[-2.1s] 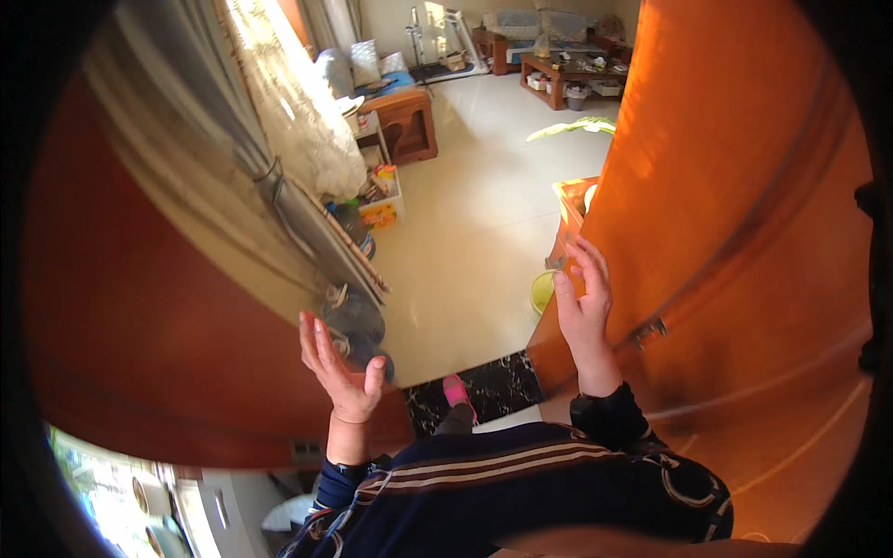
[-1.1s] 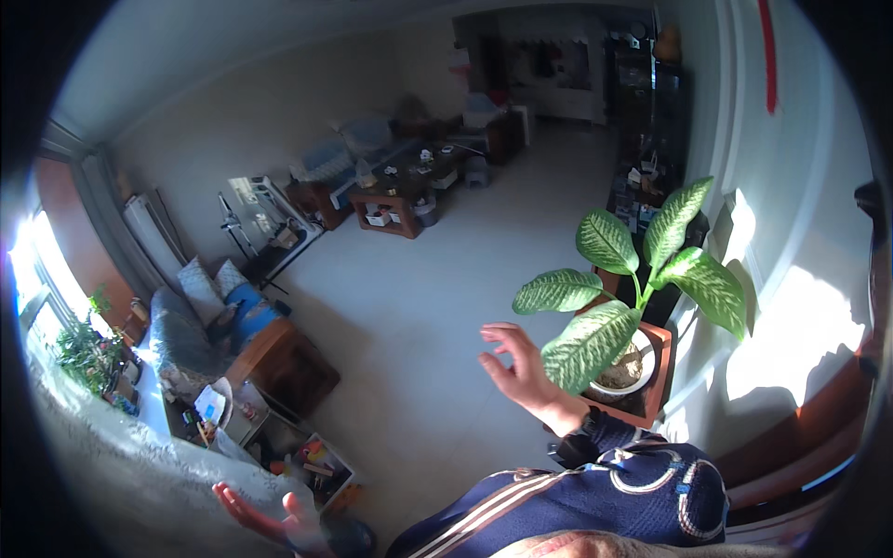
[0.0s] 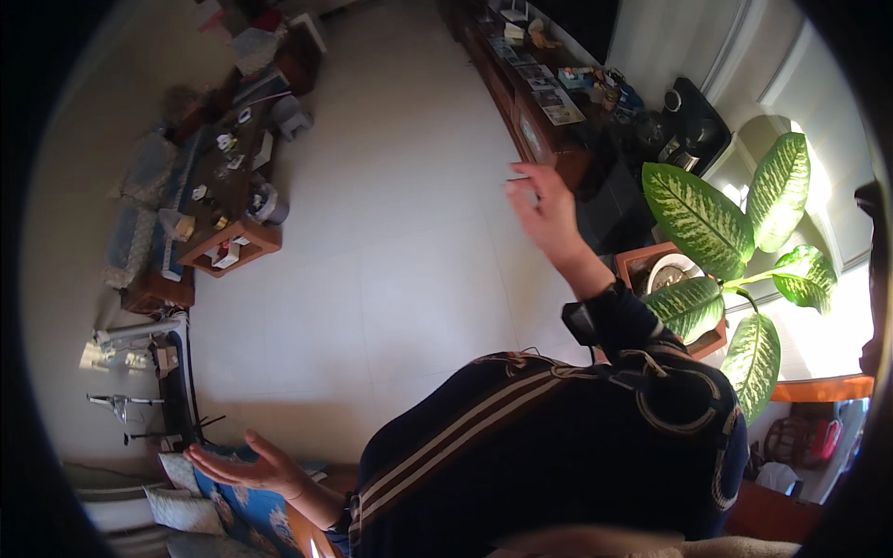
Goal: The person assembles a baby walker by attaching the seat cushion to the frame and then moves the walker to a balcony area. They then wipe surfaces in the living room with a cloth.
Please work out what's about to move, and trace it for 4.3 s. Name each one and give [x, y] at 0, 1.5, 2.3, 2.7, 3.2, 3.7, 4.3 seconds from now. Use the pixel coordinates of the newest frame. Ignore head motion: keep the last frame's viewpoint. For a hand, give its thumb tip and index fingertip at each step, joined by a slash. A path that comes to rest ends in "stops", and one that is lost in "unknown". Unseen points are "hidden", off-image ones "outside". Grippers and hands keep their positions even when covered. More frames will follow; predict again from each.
dark gray and yellow cleaning cloth: hidden hidden [567, 106] [574, 123] [504, 90] [508, 92] [521, 68]
left hand: [243, 433]/[195, 448] [298, 47]/[278, 38] [382, 4]/outside outside [428, 0]/outside [399, 8]/outside outside
right hand: [506, 190]/[513, 170] [433, 38]/[439, 33] [533, 102]/[554, 104] [561, 131]/[584, 135] [499, 104]/[500, 105] [507, 102]/[513, 106] [528, 76]/[528, 79]

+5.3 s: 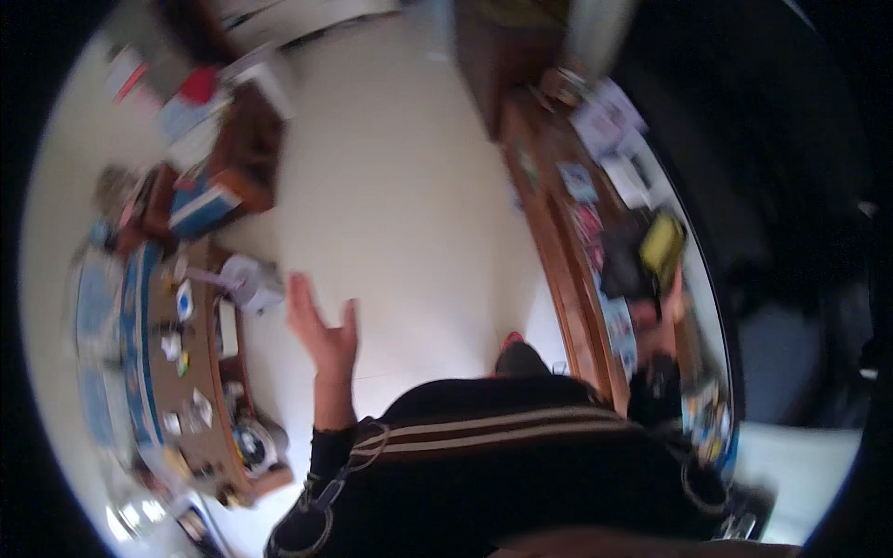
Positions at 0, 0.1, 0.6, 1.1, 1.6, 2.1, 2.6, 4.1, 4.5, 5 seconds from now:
dark gray and yellow cleaning cloth: [642, 254] [629, 247] [461, 55] [361, 19] [385, 6] outside outside [227, 60] [219, 72] [223, 70]
left hand: [349, 311]/[303, 286] [353, 290]/[307, 262] [301, 148]/[267, 131] [252, 99]/[231, 94] [280, 47]/[267, 41] [264, 41]/[252, 37] [264, 37]/[253, 39] [266, 46]/[266, 51] [272, 44]/[271, 49] [274, 43]/[274, 49]
right hand: [679, 261]/[653, 248] [653, 237]/[626, 232] [479, 48]/[468, 60] [380, 9]/[370, 19] outside/[394, 2] outside outside [232, 68]/[227, 69] [225, 79]/[218, 82] [229, 76]/[223, 79]

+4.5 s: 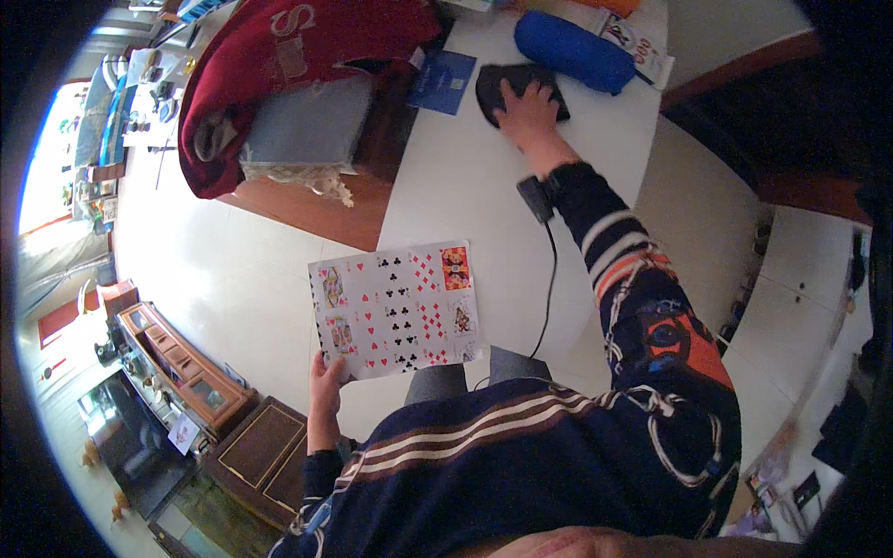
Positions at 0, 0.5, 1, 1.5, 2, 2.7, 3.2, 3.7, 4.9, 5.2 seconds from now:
dark gray and yellow cleaning cloth: [519, 92] [525, 109] [459, 231] [584, 270] [550, 245] [692, 272] [730, 173] [700, 83] [636, 80] [594, 61]
sheet printed with playing cards: [396, 310] [395, 311] [366, 291] [457, 242] [481, 228] [546, 257] [526, 225] stops
blue drawstring pouch: [573, 52] [573, 52] [573, 52] [573, 52] [573, 52] [573, 52] [573, 52] [607, 75] [538, 197] [538, 197]
flat white box with red circles: [635, 50] [635, 50] [635, 50] [635, 50] [635, 50] [635, 50] [635, 50] [635, 50] [641, 93] [617, 156]
left hand: [340, 360]/[335, 345] [348, 365]/[345, 350] [321, 355]/[315, 339] [390, 274]/[388, 261] [429, 258]/[415, 252] [528, 255]/[485, 241] [539, 156]/[510, 146] [600, 83]/[556, 88] [608, 113]/[591, 120] [586, 186]/[579, 191]
right hand: [501, 111]/[507, 80] [513, 128]/[520, 100] [462, 248]/[453, 230] [576, 281]/[588, 262] [551, 261]/[544, 243] [693, 278]/[695, 266] [732, 179]/[732, 167] [706, 90]/[699, 76] [645, 88]/[633, 74] [601, 77]/[587, 61]

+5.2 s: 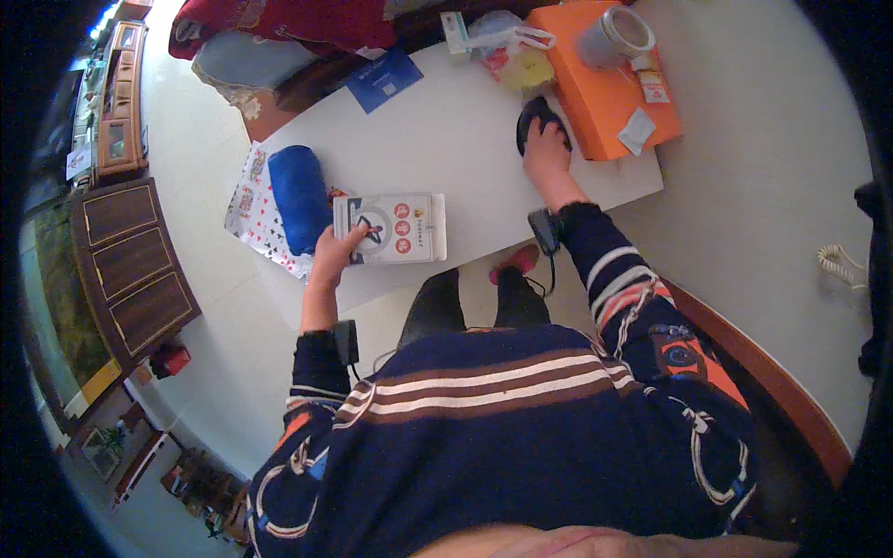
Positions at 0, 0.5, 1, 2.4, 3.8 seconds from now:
dark gray and yellow cleaning cloth: [541, 127] [469, 87] [542, 221] [627, 214] [585, 184]
flat white box with red circles: [391, 229] [377, 234] [419, 185] [408, 151] [408, 151]
left hand: [363, 228]/[361, 226] [351, 231]/[349, 231] [393, 177]/[372, 171] [568, 172]/[572, 161] [580, 110]/[581, 97]
right hand: [530, 148]/[534, 121] [467, 98]/[461, 80] [549, 245]/[539, 219] [621, 227]/[631, 213] [580, 200]/[591, 182]

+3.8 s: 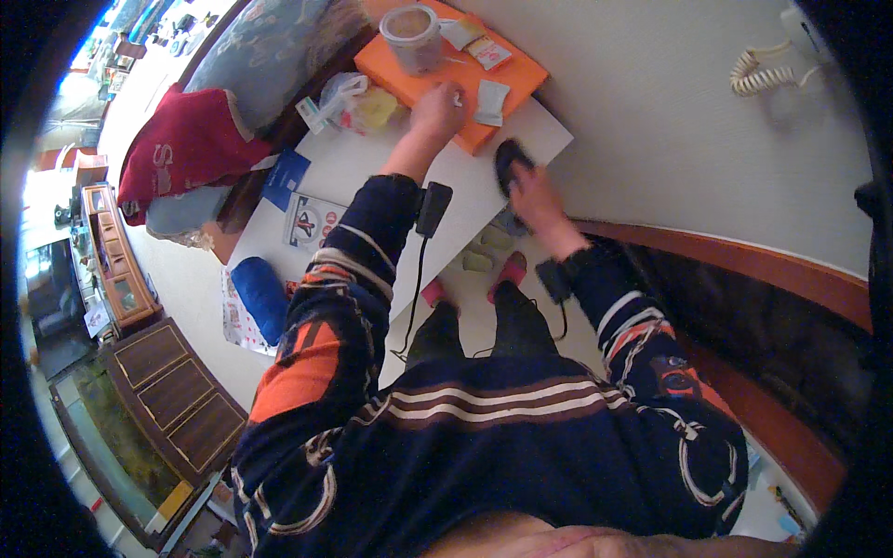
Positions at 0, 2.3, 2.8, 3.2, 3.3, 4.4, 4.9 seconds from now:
dark gray and yellow cleaning cloth: [512, 169] [634, 481] [612, 480] [607, 506] [614, 514] [728, 434] [628, 514]
small white scrap: [458, 100] [456, 85] [366, 24] [433, 126] [487, 175] [738, 349] hidden
left hand: [460, 104]/[456, 91] [469, 116]/[464, 89] [388, 25]/[389, 30] [442, 133]/[444, 129] [498, 186]/[499, 179] [744, 351]/[743, 347] [708, 466]/[713, 467]
right hand: [514, 187]/[517, 164] [652, 495]/[653, 474] [634, 498]/[638, 474] [618, 517]/[627, 499] [619, 525]/[628, 510] [720, 434]/[732, 428] [623, 511]/[631, 513]

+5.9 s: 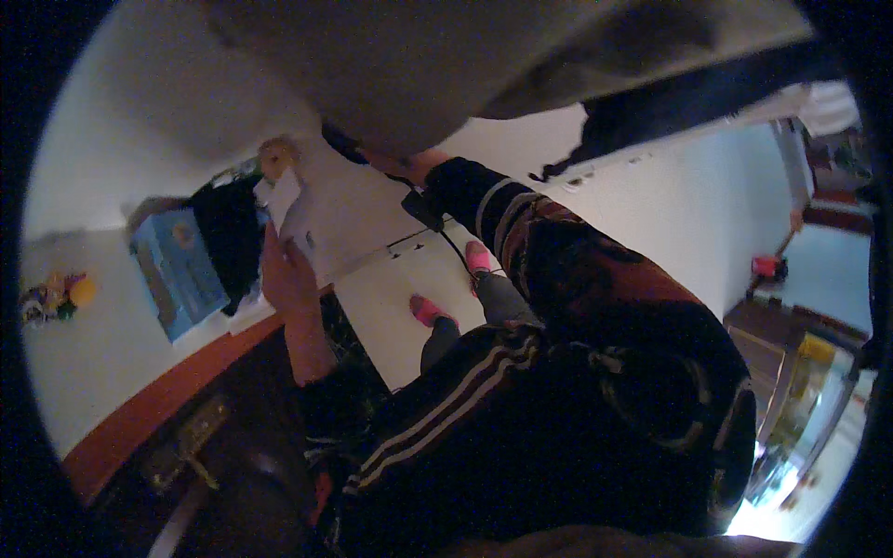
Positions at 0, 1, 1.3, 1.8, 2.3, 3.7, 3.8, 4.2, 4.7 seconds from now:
dark gray and yellow cleaning cloth: [346, 141] [605, 131] [661, 140] [606, 133] [710, 158] [603, 151] [593, 145] [590, 145] [567, 145]
small white scrap: hidden hidden hidden hidden hidden [513, 373] [521, 385] [564, 386] [581, 380]
white paper slip: [286, 204] [332, 163] [332, 163] [332, 163] [332, 163] hidden hidden hidden hidden
left hand: [292, 239]/[270, 218] [436, 183]/[431, 166] [513, 169]/[508, 164] [508, 166]/[497, 151] [555, 181]/[548, 160] [519, 367]/[510, 369] [526, 376]/[518, 378] [565, 379]/[558, 382] [583, 375]/[574, 378]
right hand: [377, 152]/[366, 130] [587, 146]/[596, 124] [644, 142]/[652, 127] [607, 158]/[598, 140] [710, 167]/[705, 159] [609, 154]/[590, 147] [604, 149]/[585, 143] [598, 147]/[579, 144] [590, 147]/[570, 148]

